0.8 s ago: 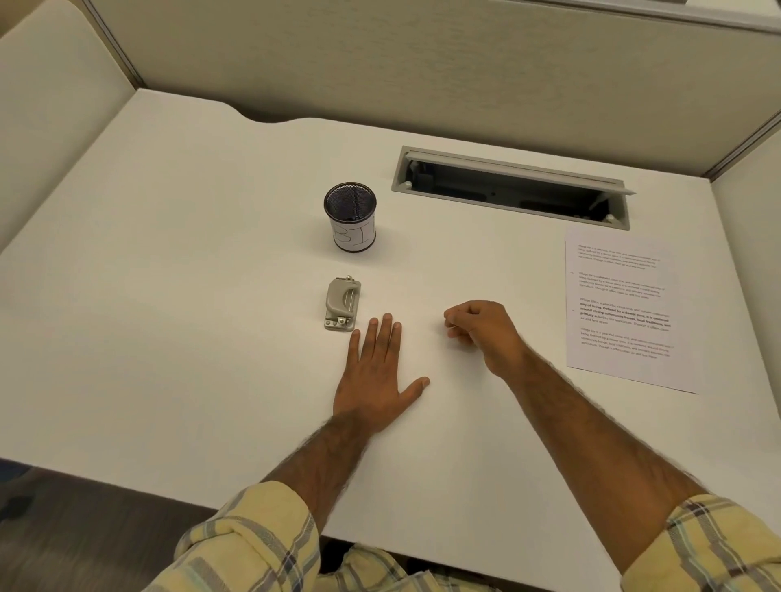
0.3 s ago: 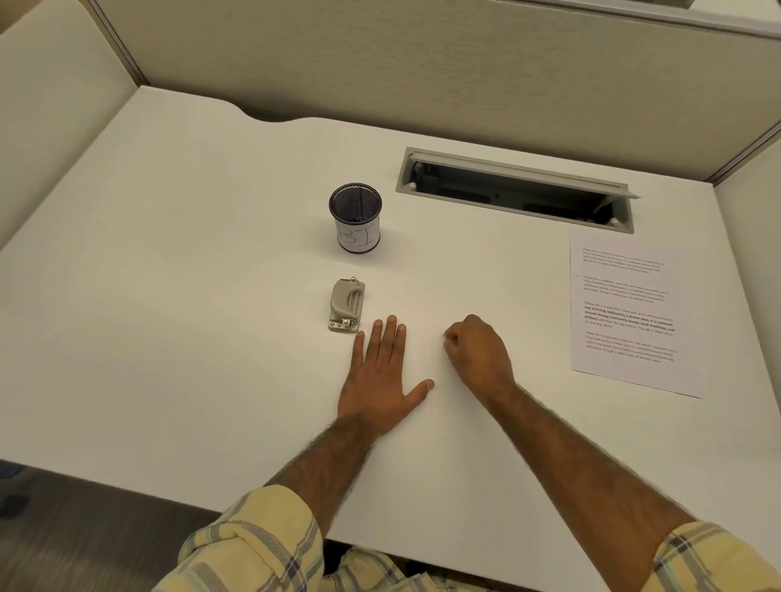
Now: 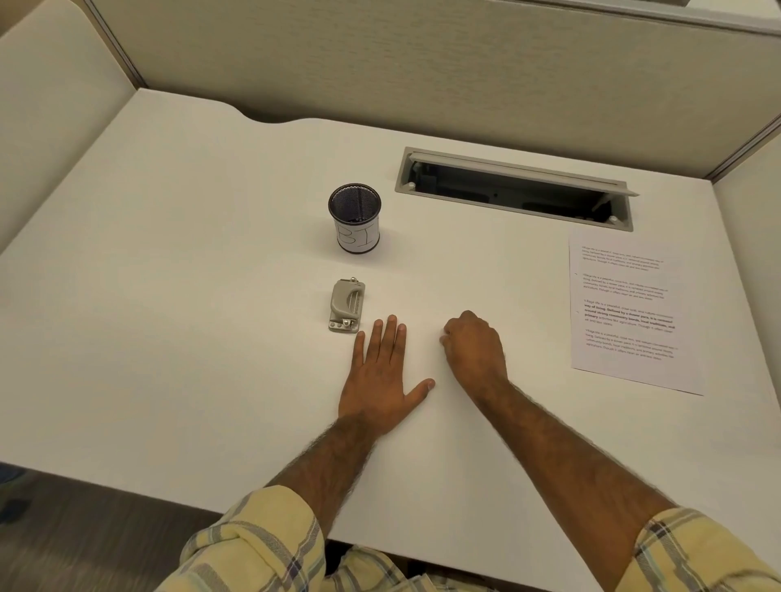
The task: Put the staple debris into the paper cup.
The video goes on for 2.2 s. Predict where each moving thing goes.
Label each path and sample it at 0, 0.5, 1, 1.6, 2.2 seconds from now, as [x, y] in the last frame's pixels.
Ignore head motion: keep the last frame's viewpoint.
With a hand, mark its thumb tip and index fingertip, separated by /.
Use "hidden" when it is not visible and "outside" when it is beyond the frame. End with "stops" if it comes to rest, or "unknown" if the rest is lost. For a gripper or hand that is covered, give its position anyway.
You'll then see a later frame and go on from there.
tiny staple debris: hidden hidden [448, 279] [360, 185] [357, 191]
right hand: [447, 330]/[451, 332] [445, 337]/[443, 330] [453, 274]/[450, 280] [372, 189]/[371, 194] [367, 188]/[365, 189]

